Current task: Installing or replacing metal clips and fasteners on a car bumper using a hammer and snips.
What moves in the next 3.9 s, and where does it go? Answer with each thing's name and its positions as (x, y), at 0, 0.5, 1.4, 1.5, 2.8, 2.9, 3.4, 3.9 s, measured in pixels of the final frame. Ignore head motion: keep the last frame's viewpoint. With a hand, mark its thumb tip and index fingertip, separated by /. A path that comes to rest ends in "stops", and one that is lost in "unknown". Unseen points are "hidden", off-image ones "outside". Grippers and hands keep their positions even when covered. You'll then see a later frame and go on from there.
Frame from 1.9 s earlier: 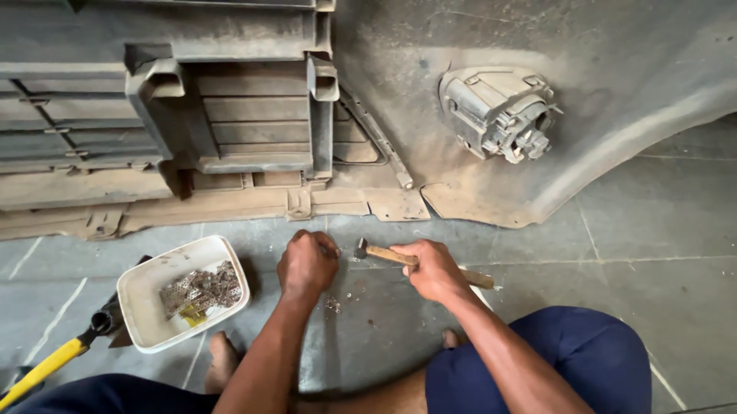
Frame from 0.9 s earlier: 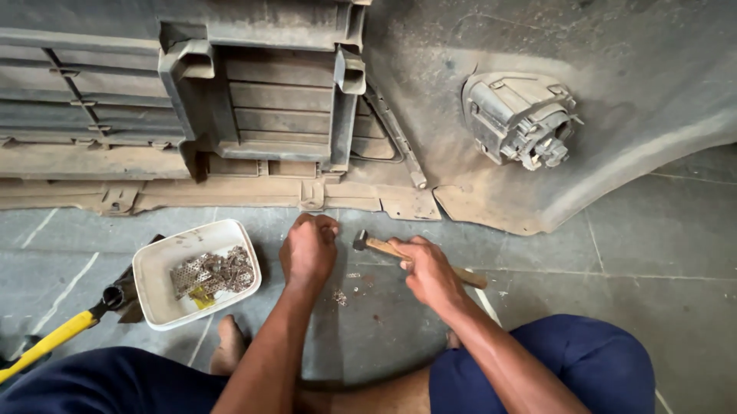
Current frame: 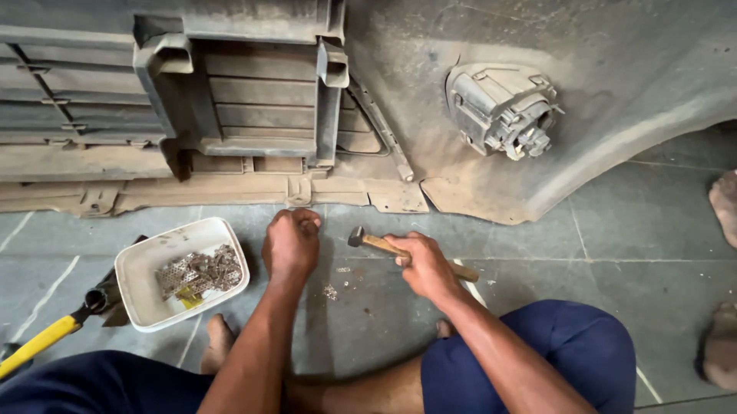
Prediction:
wooden-handled hammer: (409, 253) (428, 250) (429, 249) (427, 250) (412, 258) (413, 262) (425, 253) (425, 251)
left hand: (310, 223)/(316, 221) (335, 252)/(344, 249) (362, 279)/(361, 283) (362, 277)/(365, 276) (323, 238)/(322, 236) (321, 232)/(320, 228) (344, 249)/(352, 242) (336, 240)/(343, 229)
right hand: (405, 262)/(387, 237) (417, 249)/(408, 225) (415, 250)/(411, 227) (413, 251)/(408, 227) (401, 265)/(387, 240) (402, 272)/(386, 248) (410, 259)/(404, 234) (409, 255)/(404, 231)

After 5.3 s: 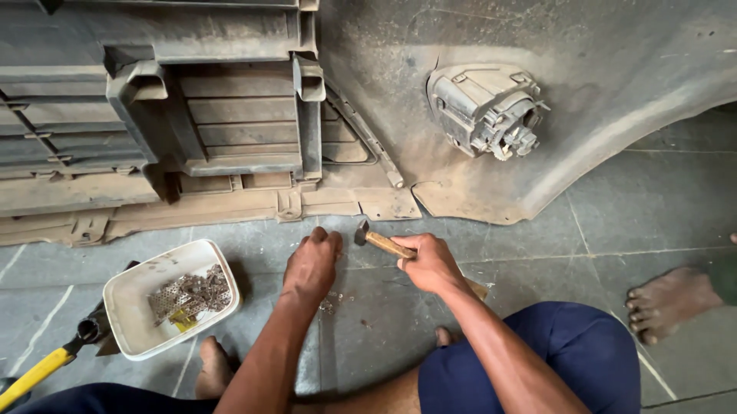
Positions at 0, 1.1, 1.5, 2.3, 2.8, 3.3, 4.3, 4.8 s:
left hand: (330, 254)/(336, 244) (336, 257)/(334, 243) (316, 242)/(305, 238) (309, 239)/(302, 239) (314, 249)/(305, 244) (292, 244)/(294, 238) (277, 223)/(272, 211) (277, 219)/(275, 211)
right hand: (401, 261)/(392, 237) (399, 260)/(392, 236) (385, 264)/(380, 241) (386, 263)/(378, 241) (392, 262)/(384, 243) (401, 256)/(400, 236) stops

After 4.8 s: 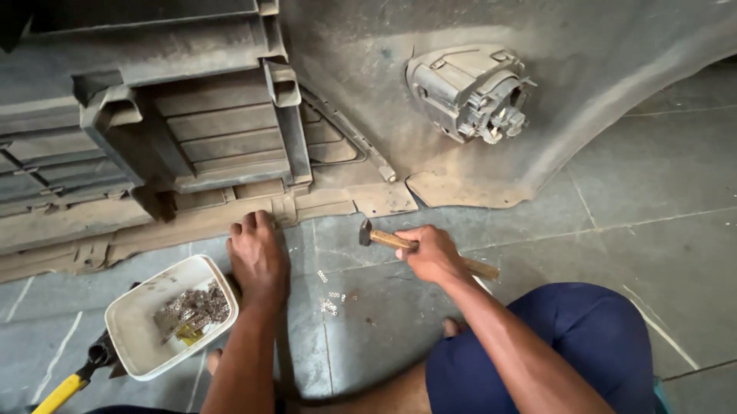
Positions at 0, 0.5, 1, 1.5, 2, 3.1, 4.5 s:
wooden-handled hammer: (421, 250) (422, 248) (421, 249) (421, 247) (420, 248) (410, 247) (407, 251)
left hand: (271, 230)/(268, 223) (331, 302)/(337, 294) (354, 299)/(363, 284) (371, 308)/(368, 305) (351, 288)/(362, 272) (313, 258)/(317, 239) (307, 252)/(307, 241)
right hand: (397, 254)/(396, 235) (397, 252)/(396, 233) (397, 253)/(396, 234) (398, 251)/(398, 232) (397, 253)/(394, 235) (392, 256)/(388, 235) (391, 261)/(374, 241)

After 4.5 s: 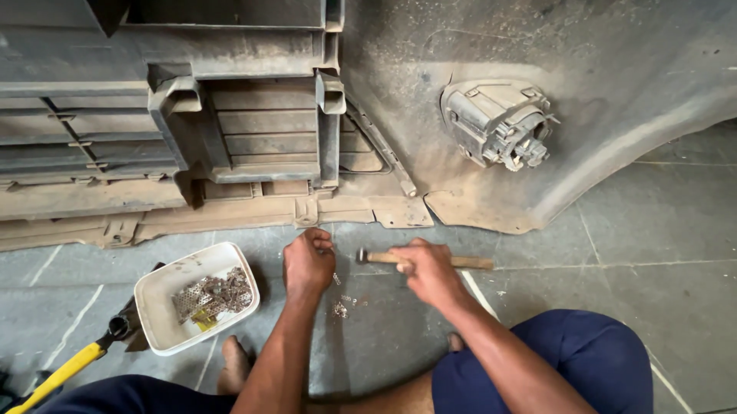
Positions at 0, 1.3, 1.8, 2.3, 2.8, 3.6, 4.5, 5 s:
wooden-handled hammer: (421, 260) (441, 263) (440, 265) (419, 277) (430, 265) (413, 255) stops
left hand: (324, 251)/(326, 239) (340, 298)/(353, 291) (335, 286)/(339, 288) (331, 243)/(332, 242) (349, 265)/(354, 262) (317, 254)/(320, 244) (314, 252)/(320, 247) (316, 254)/(323, 249)
right hand: (406, 268)/(391, 247) (419, 266)/(419, 248) (416, 267)/(416, 250) (400, 285)/(391, 265) (408, 272)/(405, 252) (393, 263)/(389, 242) stops

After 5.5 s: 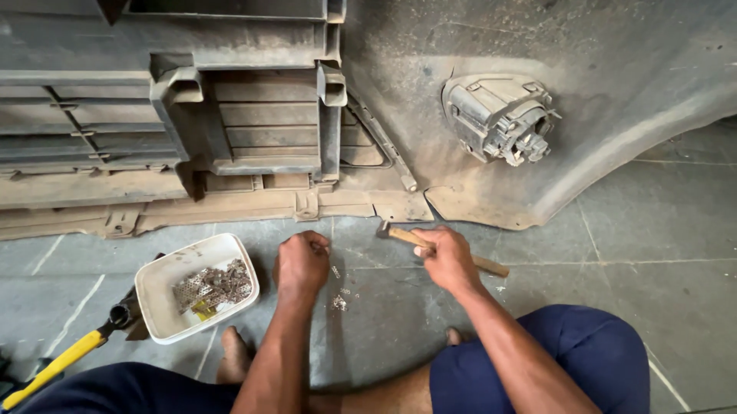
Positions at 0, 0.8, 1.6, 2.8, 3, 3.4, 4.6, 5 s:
wooden-handled hammer: (440, 248) (428, 251) (428, 251) (423, 255) (419, 253) (414, 253) (422, 248) (408, 244)
small metal mesh piece: hidden (341, 299) hidden (353, 246) (352, 247) hidden hidden hidden
left hand: (320, 248)/(325, 243) (329, 288)/(343, 284) (348, 244)/(359, 238) (345, 250)/(351, 239) (336, 240)/(338, 235) (327, 236)/(326, 232) (335, 247)/(337, 234) (340, 246)/(324, 242)
right hand: (416, 250)/(412, 229) (407, 250)/(407, 231) (406, 250)/(407, 232) (402, 258)/(402, 237) (398, 257)/(397, 236) (400, 256)/(388, 236) (402, 248)/(402, 228) (390, 249)/(376, 232)

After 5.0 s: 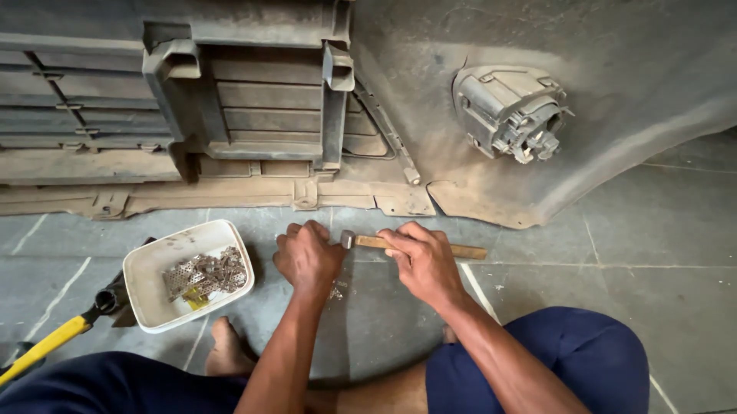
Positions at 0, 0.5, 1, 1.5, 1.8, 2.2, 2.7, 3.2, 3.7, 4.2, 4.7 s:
wooden-handled hammer: (412, 245) (420, 249) (423, 245) (416, 252) (410, 247) (413, 254) (422, 252) (418, 247) (429, 255) (435, 263) (440, 263)
left hand: (342, 243)/(325, 238) (338, 247)/(319, 233) (336, 246)/(319, 232) (331, 247)/(319, 234) (335, 248)/(320, 235) (335, 249)/(320, 235) (340, 247)/(317, 235) (340, 248)/(316, 235) (313, 243)/(314, 241) (319, 280)/(316, 276) (327, 280)/(328, 276)
right hand: (394, 250)/(381, 231) (405, 251)/(389, 231) (408, 248)/(393, 226) (394, 255)/(380, 234) (395, 249)/(386, 228) (395, 250)/(381, 233) (404, 257)/(395, 231) (400, 245)/(400, 221) (406, 258)/(402, 236) (408, 272)/(400, 250) (415, 266)/(410, 246)

